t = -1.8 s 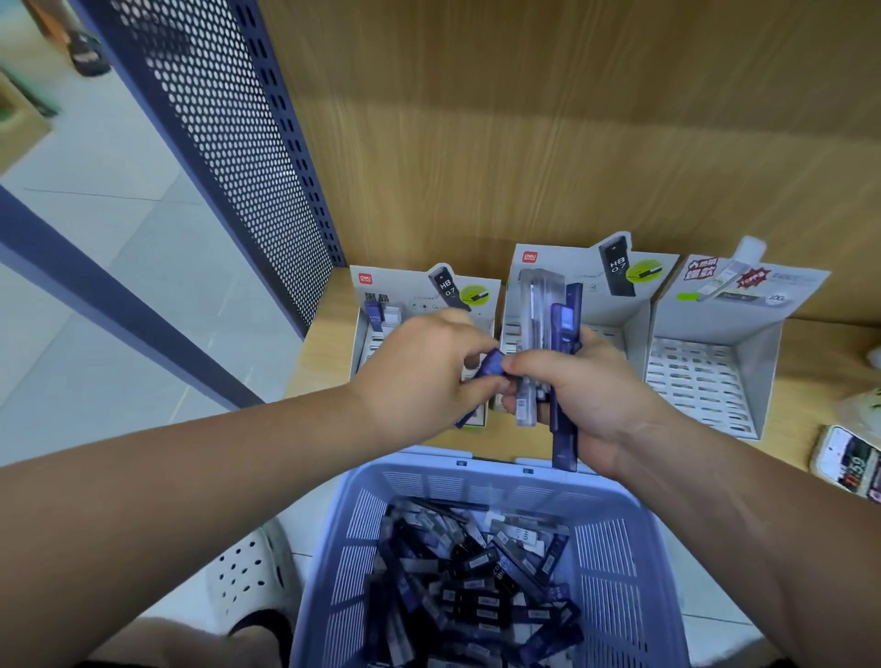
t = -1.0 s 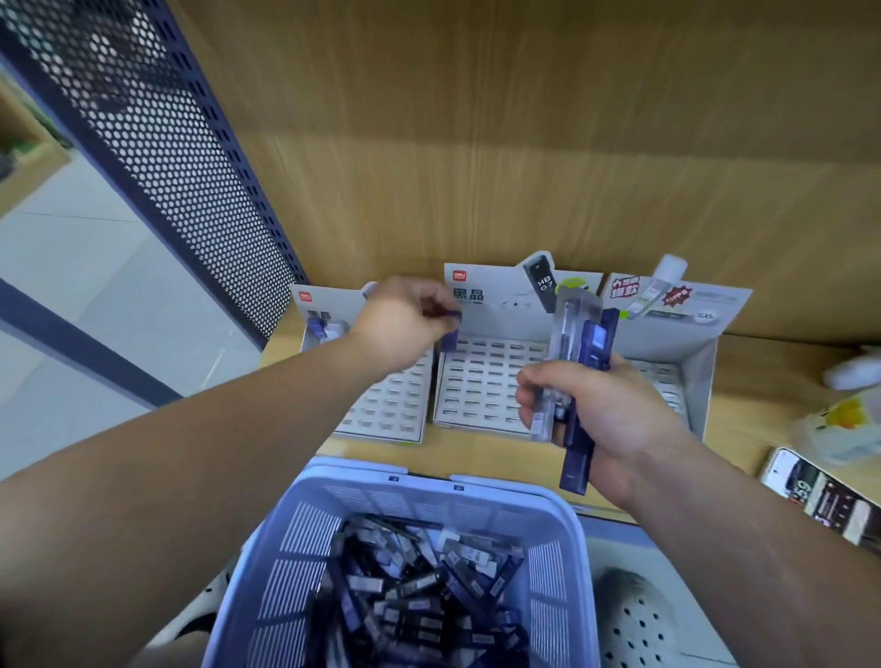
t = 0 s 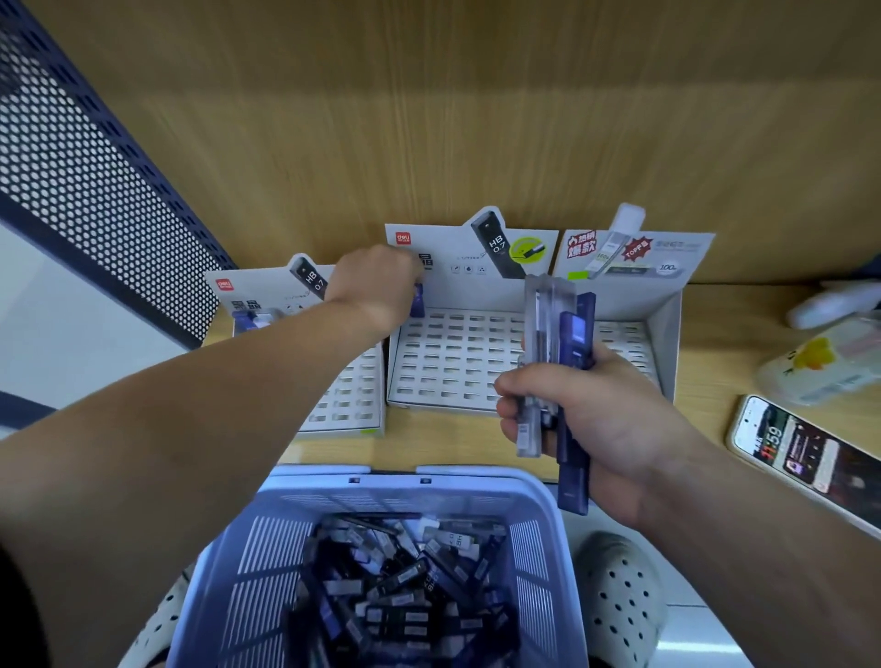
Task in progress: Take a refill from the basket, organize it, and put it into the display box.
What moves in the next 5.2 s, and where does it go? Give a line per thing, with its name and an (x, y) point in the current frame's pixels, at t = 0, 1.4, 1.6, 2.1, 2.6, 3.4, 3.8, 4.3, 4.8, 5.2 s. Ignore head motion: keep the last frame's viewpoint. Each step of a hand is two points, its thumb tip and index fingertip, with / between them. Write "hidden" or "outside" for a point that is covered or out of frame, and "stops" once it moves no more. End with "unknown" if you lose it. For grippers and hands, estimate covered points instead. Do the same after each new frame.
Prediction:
bunch of blue and clear refill cases: (559, 379) (553, 380) (557, 378) (532, 406) (519, 377) (528, 391) (550, 391) (558, 396) (547, 396) (535, 399)
blue refill case: (417, 299) (420, 308) (416, 319) (404, 347) stops
clear refill case: hidden hidden hidden hidden (488, 390) (449, 368) (421, 348) (425, 345) (422, 344) hidden
white slotted display box: (465, 328) (465, 328) (465, 328) (459, 364) (459, 372) stops
left hand: (393, 281)/(412, 291) (378, 298)/(400, 295) (387, 347)/(408, 328) (451, 428)/(459, 396) (494, 449)/(480, 361) (427, 372)/(437, 363) (398, 333)/(406, 325) (409, 339)/(415, 344) (404, 337)/(408, 345) (397, 365)/(411, 358)
right hand: (493, 383)/(509, 361) (485, 384)/(507, 362) (489, 383)/(506, 358) (472, 418)/(478, 394) (468, 371)/(461, 361) (461, 364)/(460, 368) (482, 377)/(496, 378) (491, 380)/(504, 377) (478, 384)/(491, 379) (466, 394)/(482, 384)

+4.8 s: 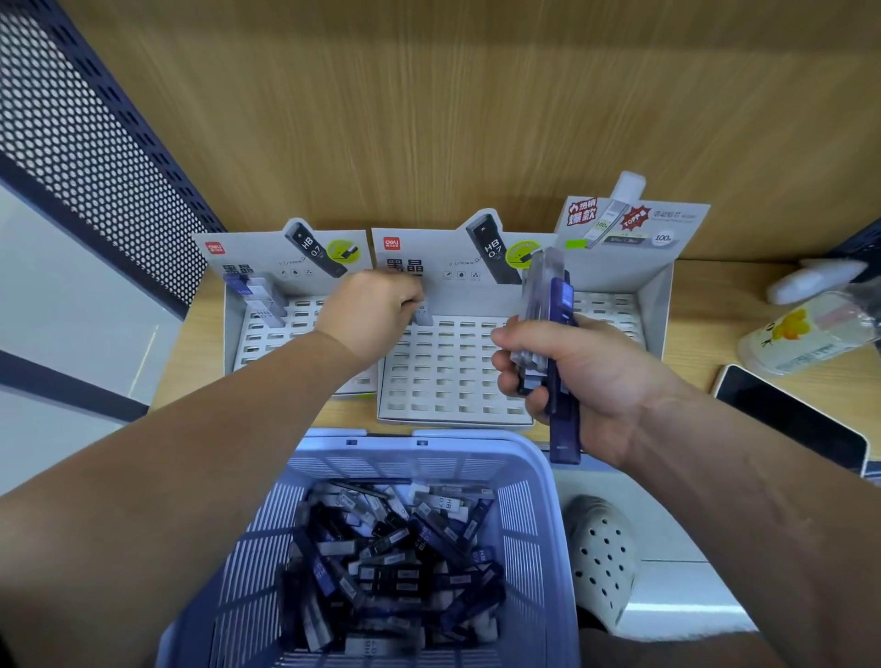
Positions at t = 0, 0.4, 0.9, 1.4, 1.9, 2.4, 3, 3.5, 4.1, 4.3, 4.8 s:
bunch of blue and clear refill cases: (552, 353) (541, 354) (471, 355) (401, 346) (383, 356) (404, 357) (398, 363) (387, 370) (436, 349) (433, 337) (420, 348)
clear refill case: hidden hidden (428, 313) (278, 345) (265, 345) (226, 315) (256, 323) (244, 315) (224, 301) (217, 295) (217, 295)
clear refill case: hidden hidden hidden hidden hidden hidden hidden (289, 326) (304, 331) (280, 374) (211, 357)
left hand: (403, 302)/(406, 310) (394, 330)/(409, 324) (442, 329)/(430, 325) (268, 328)/(260, 314) (270, 363)/(279, 334) (228, 303)/(223, 302) (239, 321)/(234, 329) (338, 300)/(337, 303) (307, 325)/(311, 303) (303, 405)/(360, 327) (251, 329)/(258, 310)
right hand: (485, 341)/(498, 336) (474, 349)/(490, 340) (392, 374)/(409, 341) (307, 352)/(348, 315) (303, 345)/(321, 345) (334, 354)/(359, 342) (327, 365)/(352, 350) (303, 391)/(332, 352) (356, 337)/(387, 309) (360, 330)/(385, 301) (350, 348)/(377, 324)

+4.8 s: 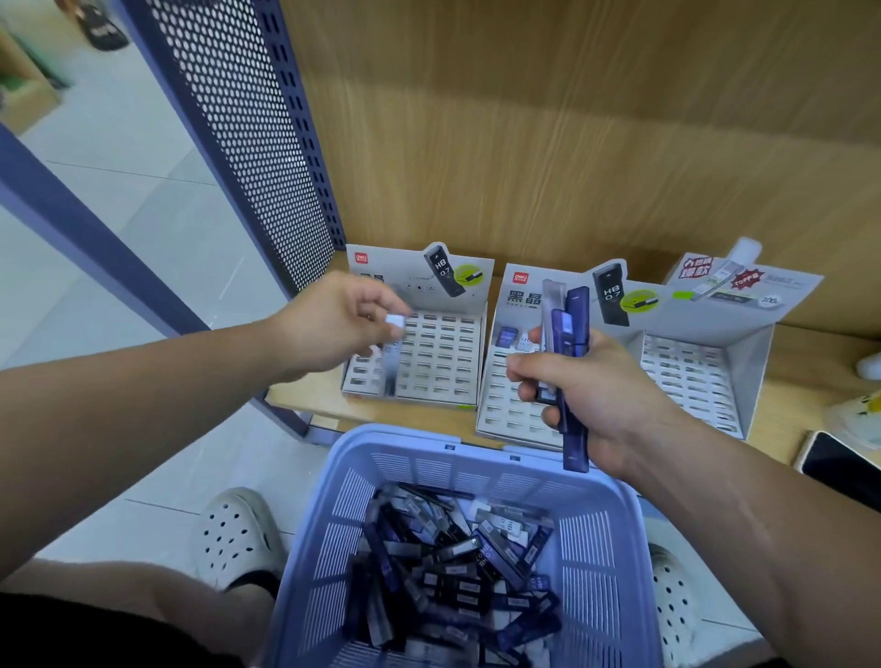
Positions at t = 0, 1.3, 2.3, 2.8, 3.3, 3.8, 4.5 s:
bunch of blue and clear refill cases: (567, 369) (552, 380) (540, 383) (542, 386) (564, 363) (565, 356) (553, 376)
clear refill case: (392, 351) (382, 327) (381, 321) stops
clear refill case: hidden hidden (519, 351) (513, 368) (503, 350) (490, 388) (375, 341)
black refill case: hidden hidden hidden hidden (521, 325) (541, 319) (525, 346)
left hand: (399, 332)/(408, 317) (372, 332)/(375, 328) (455, 321)/(449, 321) (504, 342)/(503, 316) (471, 323)/(462, 304) (484, 404)/(524, 340) (364, 334)/(359, 327)
right hand: (503, 360)/(527, 343) (491, 377)/(511, 352) (485, 382)/(490, 355) (485, 400)/(488, 373) (511, 356)/(504, 347) (504, 340)/(514, 325) (500, 373)/(516, 357)

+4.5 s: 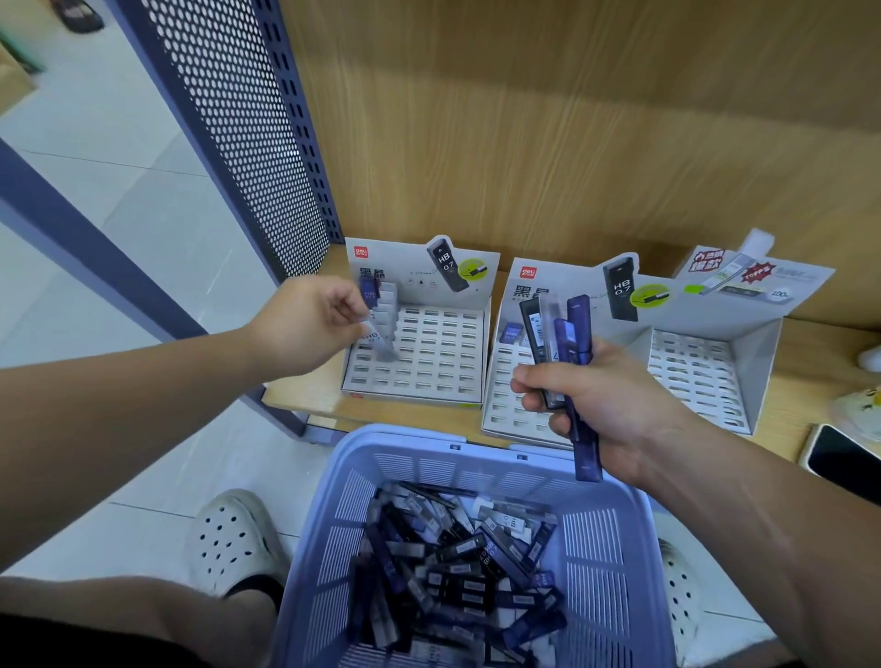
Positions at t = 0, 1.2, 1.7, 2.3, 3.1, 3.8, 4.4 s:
bunch of blue and clear refill cases: (567, 375) (552, 391) (585, 369) (568, 368) (570, 366) (572, 366) (560, 371)
black refill case: (538, 344) (509, 373) (501, 370) (406, 284) (409, 288) (412, 289) hidden
clear refill case: hidden hidden (560, 326) (543, 331) (544, 325) (545, 326) (530, 333)
left hand: (366, 331)/(362, 325) (499, 338)/(499, 336) (506, 399)/(509, 371) (409, 265)/(416, 254) (401, 277)/(405, 275) (400, 281)/(404, 284) (476, 284)/(470, 303)
right hand: (512, 373)/(528, 355) (495, 403)/(487, 379) (529, 364)/(540, 353) (514, 365)/(526, 351) (515, 369)/(527, 347) (517, 368)/(529, 347) (498, 374)/(525, 357)

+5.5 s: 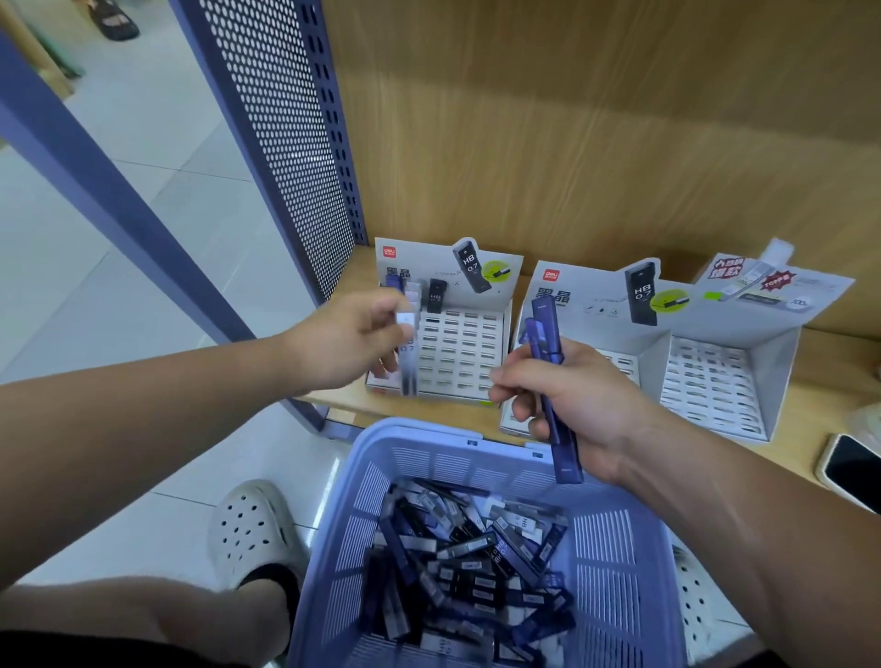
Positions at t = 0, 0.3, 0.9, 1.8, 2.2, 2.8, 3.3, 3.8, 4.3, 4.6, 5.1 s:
bunch of blue and clear refill cases: (555, 388) (555, 386) (565, 389) (556, 389) (577, 393) (582, 380) (568, 390) (565, 385) (569, 387) (567, 388) (567, 351)
clear refill case: (407, 353) (390, 343) (404, 344) hidden hidden hidden (402, 357) stops
blue refill case: hidden hidden hidden (533, 358) (529, 357) (505, 330) (370, 284) (391, 289) stops
left hand: (407, 326)/(409, 334) (378, 331)/(379, 323) (395, 335)/(389, 335) (488, 306)/(481, 324) (532, 365)/(531, 348) (482, 304)/(488, 307) (360, 263)/(362, 257) (382, 276)/(387, 272) (380, 274)/(389, 269) (382, 280)/(390, 275) (471, 272)/(452, 291)
right hand: (489, 377)/(503, 370) (492, 378)/(506, 372) (502, 379)/(518, 373) (485, 400)/(518, 374) (495, 393)/(518, 367) (514, 352)/(530, 351) (507, 357)/(518, 364) (509, 356)/(518, 361) (511, 356)/(519, 362) (510, 357)/(515, 365) (545, 303)/(545, 324)

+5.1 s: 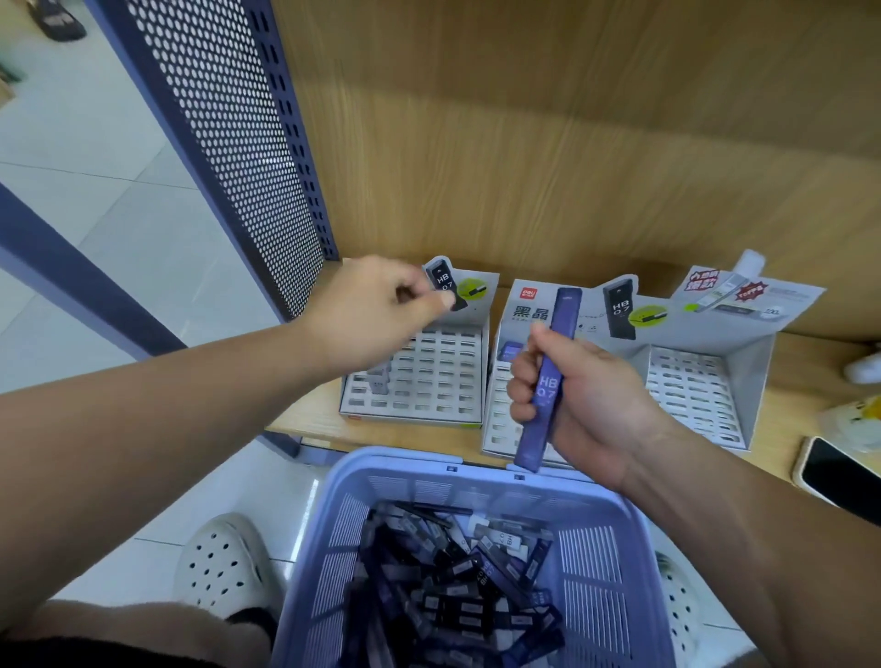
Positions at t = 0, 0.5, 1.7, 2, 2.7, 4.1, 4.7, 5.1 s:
bunch of blue and clear refill cases: (549, 379) (558, 355) (435, 323) (414, 346) (407, 303) (450, 343) (451, 344) (429, 333)
blue refill case: (538, 420) (507, 393) (316, 317) (330, 297) (346, 372) (359, 325) (362, 328) (365, 331)
left hand: (447, 297)/(427, 317) (511, 420)/(516, 398) (291, 286)/(299, 289) (297, 292)/(285, 289) (337, 394)/(366, 335) (352, 316)/(360, 304) (352, 326)/(363, 311) (336, 356)/(345, 327)
right hand: (525, 328)/(526, 350) (549, 314)/(516, 354) (429, 306)/(409, 325) (412, 335)/(403, 348) (399, 295)/(377, 309) (446, 328)/(421, 329) (454, 343)/(436, 342) (439, 335)/(422, 324)

